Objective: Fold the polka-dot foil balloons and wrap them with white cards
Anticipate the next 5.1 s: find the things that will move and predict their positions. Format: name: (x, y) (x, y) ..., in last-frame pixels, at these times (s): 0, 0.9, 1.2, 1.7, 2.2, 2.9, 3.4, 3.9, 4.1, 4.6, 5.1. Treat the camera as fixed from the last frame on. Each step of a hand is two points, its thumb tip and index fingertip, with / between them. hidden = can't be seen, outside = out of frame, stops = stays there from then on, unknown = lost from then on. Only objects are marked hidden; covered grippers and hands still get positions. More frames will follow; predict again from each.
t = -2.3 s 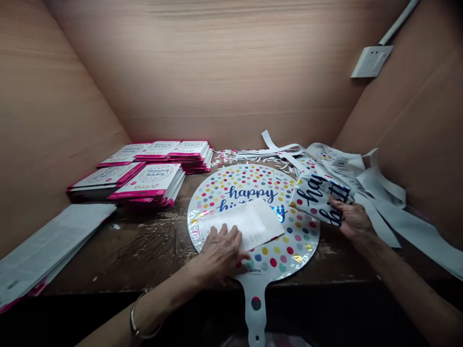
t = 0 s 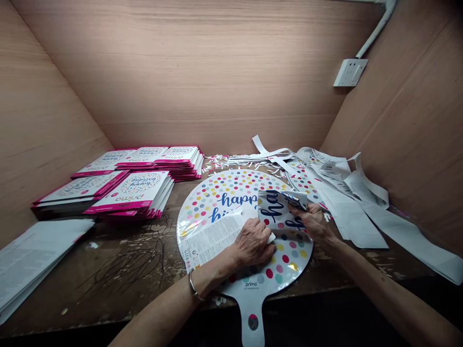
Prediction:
polka-dot foil balloon: (282, 211) (284, 224) (284, 226) (285, 234) (273, 233) (265, 227) hidden hidden hidden hidden hidden
white card sleeve with pink trim: (219, 240) (224, 237) (225, 235) (225, 242) (223, 241) (227, 236) (227, 233) (224, 232) (231, 234) (232, 232) (228, 232)
left hand: (274, 247)/(265, 242) (288, 269)/(274, 256) (290, 265)/(275, 255) (287, 275)/(280, 264) (283, 271)/(274, 265) (218, 241)/(216, 224) (214, 241)/(217, 223) (214, 241)/(217, 222) (221, 243)/(226, 226) (253, 264)/(252, 241) (253, 263)/(254, 240)
right hand: (288, 209)/(291, 210) (289, 222)/(291, 220) (291, 225)/(290, 222) (295, 227)/(295, 212) (275, 244)/(261, 235) (260, 249)/(248, 247) unknown

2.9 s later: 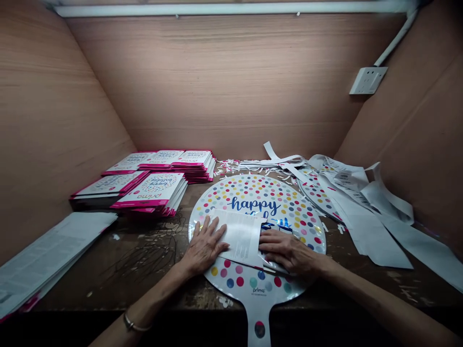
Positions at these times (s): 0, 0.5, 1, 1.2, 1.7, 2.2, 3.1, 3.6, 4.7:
white card sleeve with pink trim: (235, 238) (234, 234) (229, 232) (237, 236) (240, 234) (235, 234) (257, 252) (258, 254) (246, 268)
left hand: (226, 242)/(225, 226) (223, 242)/(227, 225) (223, 242)/(226, 224) (230, 245)/(235, 228) (261, 268)/(260, 245) (261, 267)/(262, 244) (258, 274)/(251, 277) (259, 305)/(258, 280) (243, 327)/(249, 308)

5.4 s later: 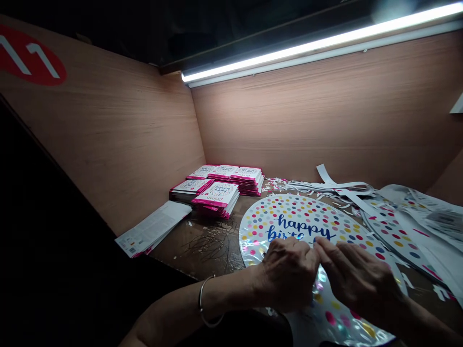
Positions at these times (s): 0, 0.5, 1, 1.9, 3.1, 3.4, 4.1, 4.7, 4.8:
white card sleeve with pink trim: (307, 265) (304, 257) (291, 232) (218, 190) stops
polka-dot foil balloon: (307, 243) (307, 243) (307, 243) (307, 243) (309, 238) (311, 237) (312, 237) (304, 222) (302, 222)
left hand: (306, 277)/(309, 267) (292, 287)/(296, 276) (269, 236)/(272, 242) (215, 200)/(212, 203) (289, 262)/(291, 266) (288, 247)/(283, 258) (300, 258)/(300, 267) (290, 313)/(297, 304) (291, 302)/(299, 295)
right hand: (329, 263)/(310, 249) (321, 264)/(312, 269) (325, 236)/(320, 244) (329, 287)/(317, 284) (306, 260)/(310, 271) (318, 280)/(306, 262) (318, 264)/(322, 273) (305, 198)/(309, 197) (304, 202)/(307, 199)

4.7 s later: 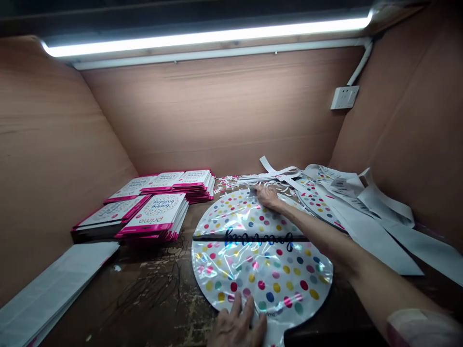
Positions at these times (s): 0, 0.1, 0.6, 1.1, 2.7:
polka-dot foil balloon: (257, 220) (256, 220) (253, 215) (256, 216) (273, 257)
left hand: (257, 330)/(262, 314) (255, 322)/(261, 307) (244, 240)/(238, 220) (211, 234)/(219, 232) (302, 330)/(290, 275)
right hand: (254, 196)/(257, 193) (254, 199)/(257, 195) (251, 229)/(245, 215) (308, 232)/(298, 229) (352, 248)/(331, 243)

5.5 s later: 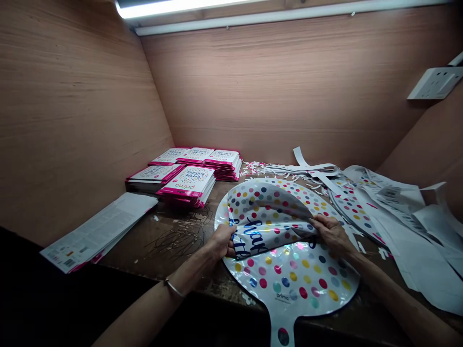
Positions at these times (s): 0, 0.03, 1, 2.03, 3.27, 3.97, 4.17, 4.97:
polka-dot foil balloon: (269, 225) (269, 225) (267, 232) (260, 240) (271, 218) (269, 216) (273, 220) (278, 249)
right hand: (309, 221)/(309, 228) (309, 221)/(310, 228) (242, 208)/(238, 196) (294, 242)/(284, 243) (280, 216)/(274, 214) (274, 220)/(271, 210) (279, 217)/(280, 201) (277, 238)/(276, 240)

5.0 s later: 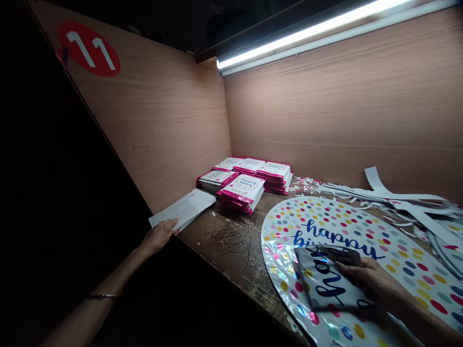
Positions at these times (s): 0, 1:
polka-dot foil balloon: (334, 280) outside
white card sleeve with pink trim: (183, 209) (327, 265)
left hand: (175, 230)/(177, 223) (293, 295)/(295, 289)
right hand: (335, 266)/(332, 268) outside

